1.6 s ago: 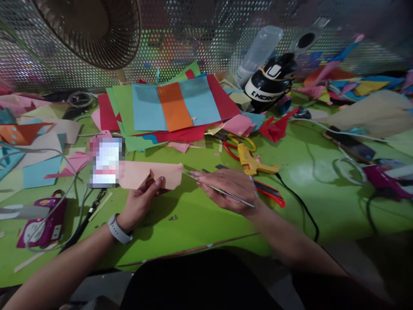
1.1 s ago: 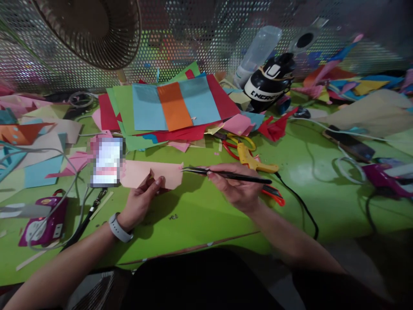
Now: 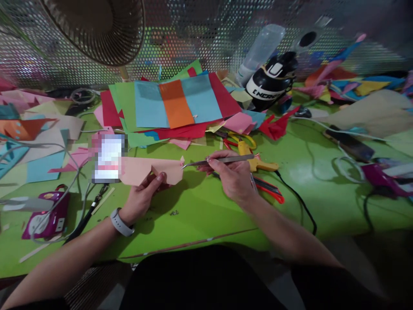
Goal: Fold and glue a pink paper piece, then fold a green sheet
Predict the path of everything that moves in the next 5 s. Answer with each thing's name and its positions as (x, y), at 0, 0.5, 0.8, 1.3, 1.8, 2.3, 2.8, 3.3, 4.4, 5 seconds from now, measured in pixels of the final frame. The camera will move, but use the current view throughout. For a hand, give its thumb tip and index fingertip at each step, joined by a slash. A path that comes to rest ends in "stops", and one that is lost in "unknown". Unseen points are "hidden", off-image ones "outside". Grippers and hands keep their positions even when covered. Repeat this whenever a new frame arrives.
folded pale pink paper: (152, 171) (153, 172) (153, 172) (150, 165) (158, 172) (160, 174) (159, 172) (156, 169) (150, 168) (151, 169)
metal tweezers: (221, 160) (220, 159) (219, 159) (285, 165) (218, 205) stops
yellow hot glue gun: (250, 156) (250, 156) (250, 156) (250, 156) (250, 156) (250, 156) (250, 156) (249, 157) (218, 180) (214, 181)
left hand: (163, 177)/(163, 175) (165, 179)/(164, 178) (165, 179)/(163, 175) (163, 171)/(160, 170) (170, 180)/(168, 178) (173, 186)/(173, 188) (169, 182)/(167, 181) (168, 178)/(164, 171) (165, 175)/(156, 179) (165, 176)/(158, 178)
right hand: (208, 161)/(208, 159) (207, 161)/(207, 158) (207, 160)/(207, 159) (244, 164)/(241, 156) (213, 178)/(203, 171) (191, 179)/(196, 180) (222, 172)/(215, 160) (258, 172)/(253, 154) (201, 193)/(211, 191) unknown

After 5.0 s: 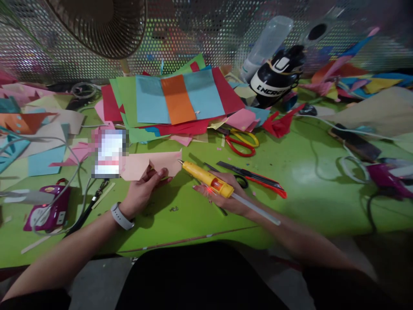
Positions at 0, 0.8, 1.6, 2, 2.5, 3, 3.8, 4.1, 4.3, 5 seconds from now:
metal tweezers: (216, 204) (216, 204) (216, 204) (216, 204) (216, 204) (216, 204) (216, 204) (224, 190) (255, 189) (273, 168)
yellow hot glue gun: (215, 178) (210, 179) (209, 181) (209, 181) (208, 181) (252, 168) (256, 156) stops

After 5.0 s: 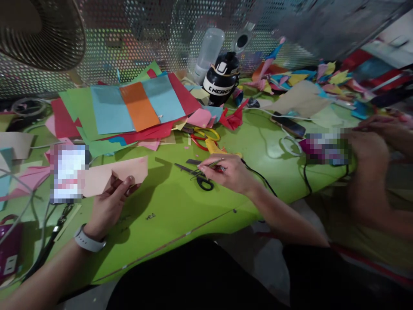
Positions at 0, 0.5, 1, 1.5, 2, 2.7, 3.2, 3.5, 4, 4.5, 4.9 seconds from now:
folded pale pink paper: (114, 175) (114, 174) (115, 173) (116, 173) (116, 173) (115, 173) (114, 177) (115, 180) (118, 181) (123, 181) (124, 181)
metal tweezers: (208, 166) (213, 150) (202, 120) (199, 120) (201, 121) (203, 124) (207, 129) (188, 150) (159, 165) (157, 161) (161, 161)
left hand: (131, 180)/(123, 185) (130, 179)/(123, 183) (131, 178)/(123, 183) (131, 179)/(124, 183) (131, 178)/(124, 183) (130, 179)/(124, 183) (130, 182)/(125, 181) (132, 185)/(127, 184) (134, 186)/(129, 187) (137, 189)/(131, 191) (138, 189)/(132, 191)
right hand: (200, 169)/(202, 173) (203, 160)/(201, 158) (196, 128)/(198, 127) (194, 129)/(196, 127) (193, 129)/(198, 128) (196, 129)/(200, 130) (204, 127)/(206, 130) (188, 141)/(190, 143) (170, 157)/(176, 156) (172, 159)/(178, 157) (172, 164)/(178, 159)

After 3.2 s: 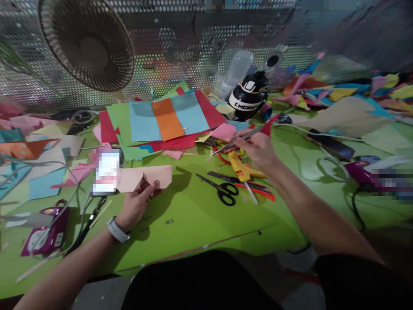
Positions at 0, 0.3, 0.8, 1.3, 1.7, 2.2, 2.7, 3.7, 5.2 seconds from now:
folded pale pink paper: (144, 177) (145, 180) (147, 181) (150, 182) (151, 182) (152, 182) (151, 181) stops
metal tweezers: (235, 142) (221, 155) (206, 165) (211, 165) (213, 166) (214, 169) (213, 167) (204, 167) (205, 167)
left hand: (156, 184)/(152, 182) (159, 186)/(153, 185) (161, 188)/(155, 188) (163, 190)/(157, 191) (163, 191)/(156, 192) (165, 191)/(157, 195) (163, 190)/(156, 192) (161, 190)/(158, 187) (159, 190)/(155, 189)
right hand: (231, 139)/(231, 142) (215, 152)/(215, 154) (197, 165)/(201, 165) (199, 168)/(203, 166) (198, 172)/(203, 167) (198, 175)/(201, 172) (203, 170)/(207, 167) (201, 163)/(205, 164) (203, 162)/(205, 164)

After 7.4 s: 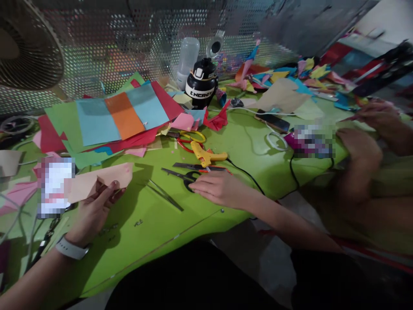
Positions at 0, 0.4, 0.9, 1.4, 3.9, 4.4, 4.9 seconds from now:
folded pale pink paper: (99, 182) (109, 168) (116, 166) (114, 168) (116, 175) stops
metal tweezers: (165, 195) (165, 195) (165, 195) (171, 187) (170, 192) stops
yellow hot glue gun: (203, 155) (203, 155) (203, 155) (203, 155) (174, 174) (175, 175) hidden
left hand: (117, 185)/(111, 187) (126, 173)/(119, 173) (133, 172)/(126, 171) (133, 174)/(126, 173) (132, 178)/(130, 178) stops
right hand: (196, 191)/(190, 190) (195, 179)/(191, 180) (186, 208)/(186, 196) (187, 187)/(184, 186) (168, 184)/(173, 189) (168, 185)/(174, 187) unknown

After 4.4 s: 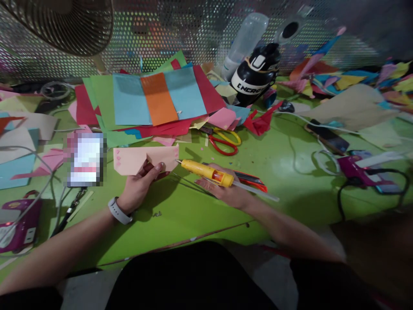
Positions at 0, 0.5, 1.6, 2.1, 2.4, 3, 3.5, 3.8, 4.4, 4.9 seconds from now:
metal tweezers: (193, 189) (193, 189) (193, 189) (193, 189) (193, 189) (193, 189) (193, 189) (200, 186) (225, 163) (235, 145)
yellow hot glue gun: (208, 173) hidden (209, 173) (207, 177) (223, 168) (236, 150) (239, 153) stops

